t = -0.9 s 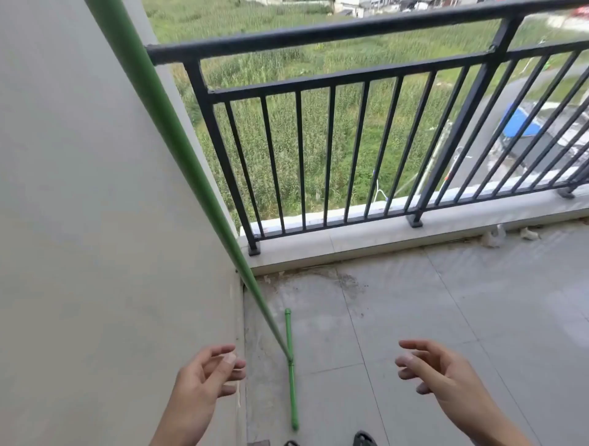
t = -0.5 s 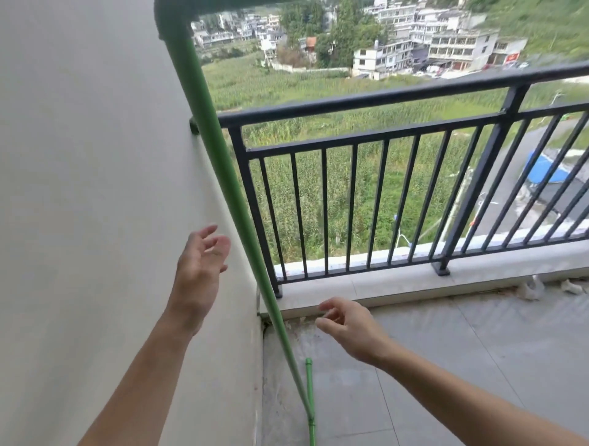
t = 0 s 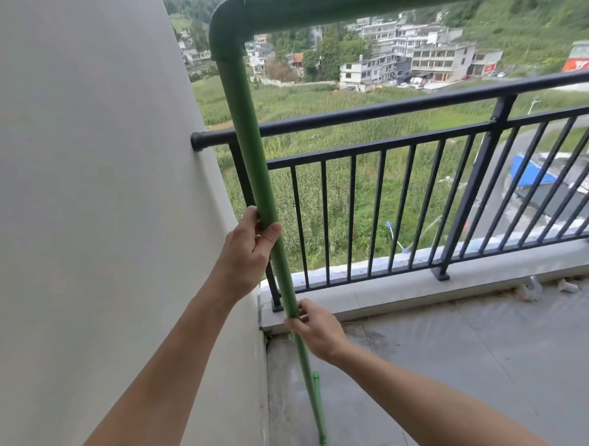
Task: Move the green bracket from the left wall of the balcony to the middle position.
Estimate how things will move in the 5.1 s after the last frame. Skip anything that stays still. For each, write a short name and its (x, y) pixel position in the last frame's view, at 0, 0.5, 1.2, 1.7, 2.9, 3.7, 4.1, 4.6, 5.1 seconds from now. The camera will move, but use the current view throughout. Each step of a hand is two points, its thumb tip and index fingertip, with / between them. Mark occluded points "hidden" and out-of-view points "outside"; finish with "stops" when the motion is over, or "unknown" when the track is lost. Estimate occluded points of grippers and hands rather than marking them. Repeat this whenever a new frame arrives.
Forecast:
green pipe rack: (269, 216) (367, 215) outside outside outside outside outside outside outside
left hand: (280, 221)/(277, 226) (384, 226)/(382, 219) outside outside outside outside outside outside outside
right hand: (283, 318)/(288, 316) (354, 318)/(362, 321) outside outside outside outside (559, 172)/(561, 172) (560, 179)/(559, 179) outside

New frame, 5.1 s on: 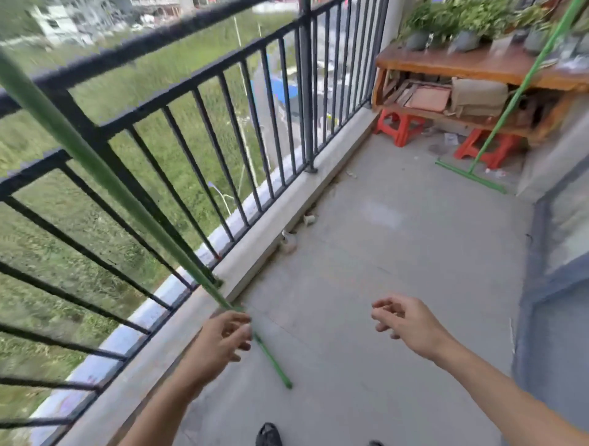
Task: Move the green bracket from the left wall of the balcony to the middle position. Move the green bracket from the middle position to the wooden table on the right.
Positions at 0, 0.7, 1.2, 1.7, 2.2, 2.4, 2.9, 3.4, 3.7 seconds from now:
green pipe rack: (138, 213) (138, 213) (138, 213) (138, 213) (138, 213) (138, 213) (138, 213) outside outside
left hand: (248, 329)/(253, 326) (373, 218)/(377, 221) (423, 128)/(424, 132) (481, 78)/(483, 81) (509, 31)/(511, 34) (524, 11)/(525, 14) outside outside outside
right hand: (375, 314)/(373, 312) (560, 290)/(555, 289) outside outside outside outside outside outside/(544, 2) outside

